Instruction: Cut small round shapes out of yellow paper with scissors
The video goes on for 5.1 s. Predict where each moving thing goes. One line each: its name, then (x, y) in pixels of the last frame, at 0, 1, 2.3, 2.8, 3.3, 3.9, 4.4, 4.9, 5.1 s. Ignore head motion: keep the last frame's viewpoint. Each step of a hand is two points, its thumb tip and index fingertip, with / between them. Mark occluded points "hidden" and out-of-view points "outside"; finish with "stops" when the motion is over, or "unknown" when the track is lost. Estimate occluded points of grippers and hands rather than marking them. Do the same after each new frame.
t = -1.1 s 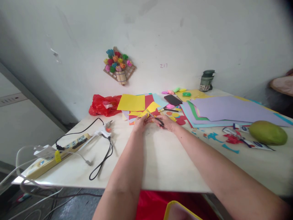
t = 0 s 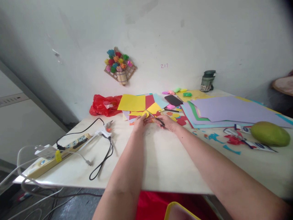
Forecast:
yellow paper strip: (153, 109) (154, 111) (157, 111) (156, 111) (156, 111) (156, 112) (156, 113) stops

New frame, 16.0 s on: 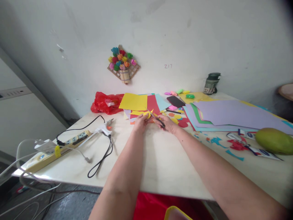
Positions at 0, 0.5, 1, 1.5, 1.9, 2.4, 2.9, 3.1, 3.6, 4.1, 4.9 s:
black-handled scissors: (158, 120) (158, 120) (158, 120) (158, 120) (158, 120) (158, 120) (158, 120) (158, 120) (158, 120) (158, 118) (164, 114)
small yellow paper circle: (147, 115) (146, 115) (146, 115) (146, 115) (147, 115) (146, 114) (146, 114) (147, 115) (146, 116) (146, 113) (156, 114)
left hand: (149, 113)/(148, 115) (149, 114)/(147, 115) (149, 113)/(146, 115) (149, 113)/(147, 114) (149, 113)/(149, 115) (149, 113)/(147, 115) (149, 113)/(147, 115) (149, 113)/(147, 115) (149, 114)/(147, 115) (147, 112)/(144, 114) (154, 116)/(154, 116)
right hand: (152, 121)/(155, 120) (152, 121)/(155, 120) (152, 121)/(154, 120) (152, 121)/(155, 120) (152, 121)/(155, 121) (152, 121)/(154, 120) (152, 121)/(154, 120) (152, 121)/(155, 120) (152, 121)/(154, 120) (153, 120)/(156, 120) (158, 113)/(162, 111)

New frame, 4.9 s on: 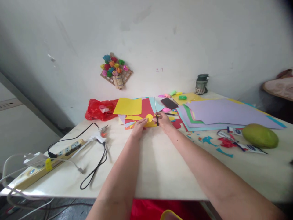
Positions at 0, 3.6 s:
black-handled scissors: (157, 117) (168, 117)
yellow paper strip: (151, 124) (148, 117)
right hand: (151, 117)/(155, 114) (165, 118)/(166, 117)

